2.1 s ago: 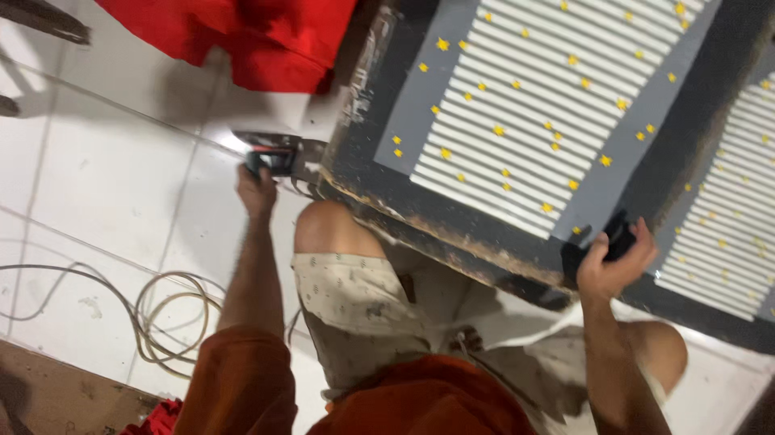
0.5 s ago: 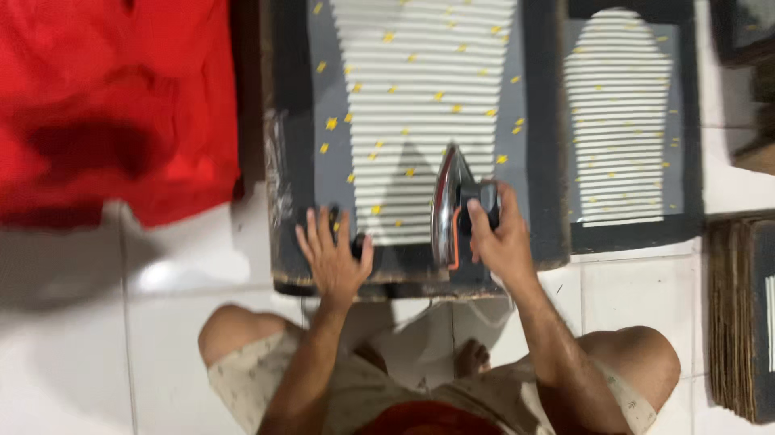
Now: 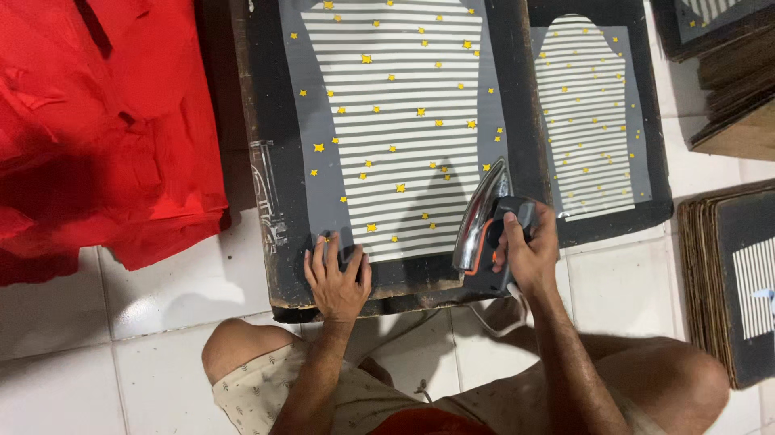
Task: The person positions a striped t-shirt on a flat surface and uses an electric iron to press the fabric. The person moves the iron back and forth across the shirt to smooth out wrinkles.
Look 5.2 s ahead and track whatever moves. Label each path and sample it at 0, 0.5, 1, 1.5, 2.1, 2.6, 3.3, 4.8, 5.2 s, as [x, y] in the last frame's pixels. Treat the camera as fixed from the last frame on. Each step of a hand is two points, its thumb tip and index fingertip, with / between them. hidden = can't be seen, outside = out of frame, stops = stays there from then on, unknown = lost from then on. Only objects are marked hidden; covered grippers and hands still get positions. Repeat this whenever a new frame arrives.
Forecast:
electric iron: [494, 227] [492, 210] [396, 213] [373, 208] [373, 210] [365, 213] [375, 209] [392, 187] [457, 185]
left hand: [365, 255]/[361, 246] [367, 256]/[364, 252] [361, 254]/[362, 253] [356, 257]/[357, 254] [359, 255]/[362, 247] [359, 251]/[361, 241] [361, 248]/[362, 243] [370, 226]/[364, 203] [369, 228]/[363, 202]
right hand: [512, 215]/[520, 205] [516, 194]/[517, 183] [396, 216]/[396, 197] [374, 210]/[377, 191] [374, 210]/[376, 192] [372, 217]/[374, 199] [375, 211]/[378, 191] [390, 190]/[399, 173] [462, 178]/[473, 168]

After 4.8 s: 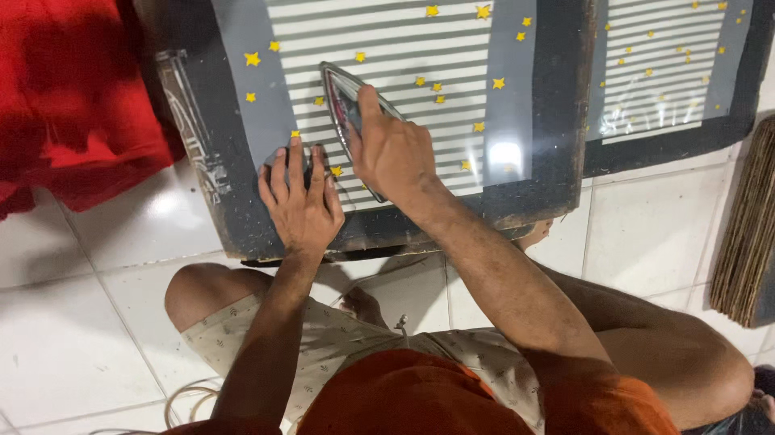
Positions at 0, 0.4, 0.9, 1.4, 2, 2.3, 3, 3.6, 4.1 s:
electric iron: [354, 127] [450, 117] [387, 126] [436, 116] [465, 117] [466, 117] [474, 114] [482, 65] [480, 62]
left hand: [330, 177]/[319, 147] [327, 180]/[317, 147] [327, 180]/[315, 149] [327, 180]/[317, 147] [335, 165]/[318, 141] [394, 167]/[353, 122] [393, 167]/[350, 120] stops
right hand: [349, 132]/[364, 105] [457, 108]/[476, 92] [387, 113]/[399, 97] [439, 104]/[458, 87] [467, 103]/[490, 87] [465, 103]/[489, 82] [479, 103]/[503, 90] [484, 43]/[534, 5] [483, 39]/[527, 5]

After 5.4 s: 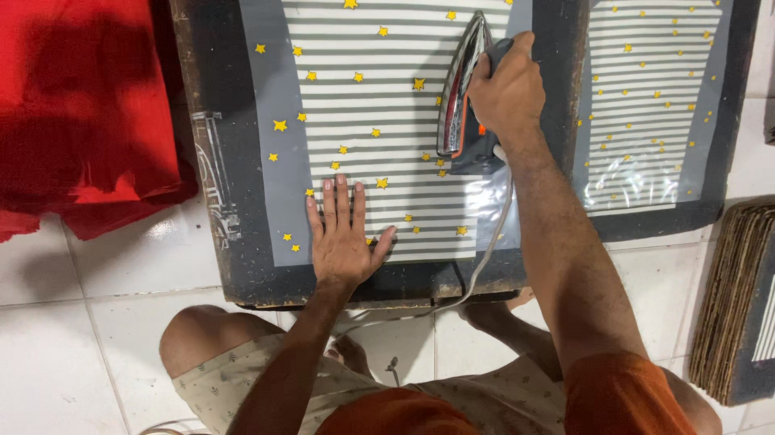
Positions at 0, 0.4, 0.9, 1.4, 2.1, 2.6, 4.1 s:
electric iron: [471, 92] [472, 91] [473, 92] [448, 70] [443, 74] [443, 69] [368, 40]
left hand: [393, 227]/[359, 183] [393, 228]/[359, 184] [393, 226]/[359, 181] [392, 226]/[359, 182] [366, 202]/[329, 162] stops
right hand: [480, 59]/[532, 33] [480, 58]/[518, 33] [483, 57]/[512, 38] [458, 22]/outside [450, 30]/outside [451, 28]/[482, 12] outside

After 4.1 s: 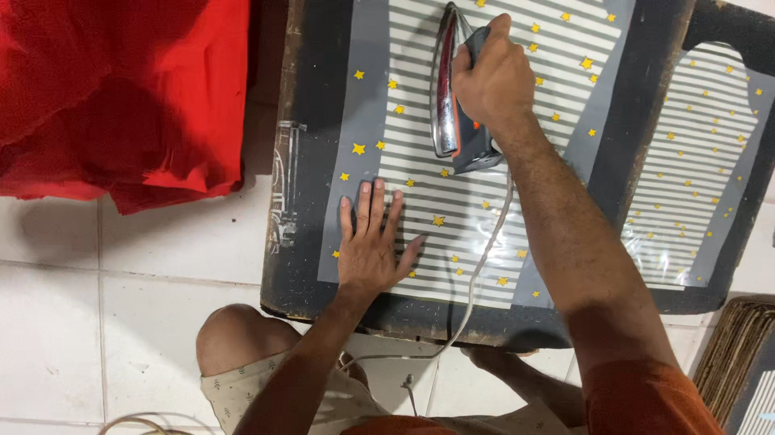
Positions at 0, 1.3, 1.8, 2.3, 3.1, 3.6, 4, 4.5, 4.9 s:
electric iron: [460, 87] [423, 93] [402, 97] [406, 99] [430, 28] [434, 29] [464, 3] outside outside
left hand: [421, 238]/[399, 190] [410, 236]/[386, 191] [385, 212]/[361, 174] [385, 202]/[367, 162] [389, 204]/[371, 164] [402, 203]/[391, 164] stops
right hand: [464, 49]/[493, 34] [417, 51]/[444, 28] [397, 62]/[433, 26] [398, 59]/[421, 45] outside outside outside outside outside

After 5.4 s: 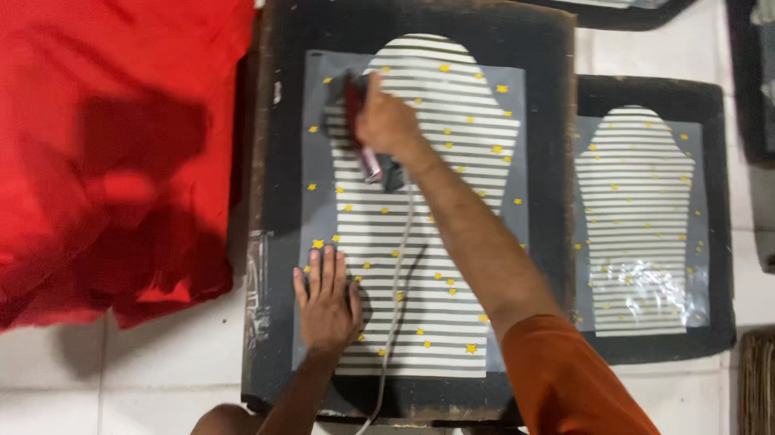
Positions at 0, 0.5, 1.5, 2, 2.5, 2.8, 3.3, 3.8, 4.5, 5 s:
electric iron: [369, 128] [395, 140] [444, 114] [489, 131] [482, 113] [491, 119] [497, 164] [486, 114] [487, 136] [455, 111]
right hand: [362, 115]/[370, 89] [391, 110]/[403, 85] [445, 74]/[464, 62] [493, 91]/[506, 88] [492, 75]/[511, 69] [501, 82]/[534, 60] [509, 131]/[543, 114] [490, 76]/[521, 46] [485, 109]/[510, 79] [457, 69]/[484, 46]

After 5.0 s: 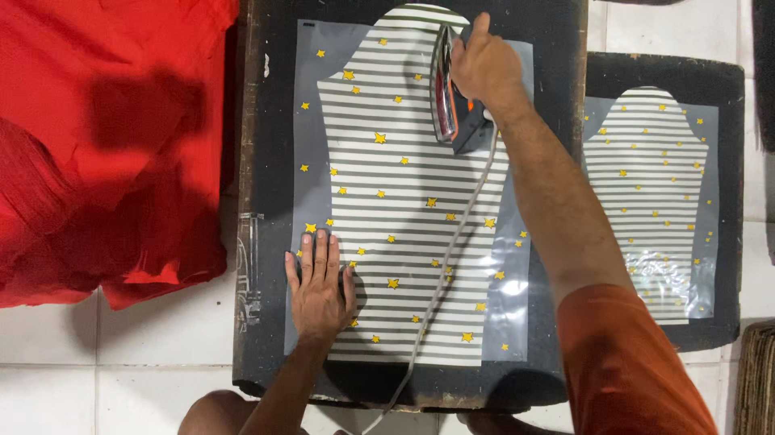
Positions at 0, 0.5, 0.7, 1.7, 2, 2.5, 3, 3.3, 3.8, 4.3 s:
electric iron: [455, 88] [448, 89] [476, 97] [507, 106] [507, 108] [481, 112] [389, 84] [370, 82] [354, 88] [358, 90]
right hand: [458, 42]/[488, 16] [448, 49]/[463, 42] [480, 57]/[490, 53] [500, 63]/[512, 63] [505, 63]/[507, 68] [493, 67]/[507, 75] [391, 26]/[394, 54] [362, 24]/[384, 30] [344, 37]/[350, 56] [359, 62]/[357, 66]

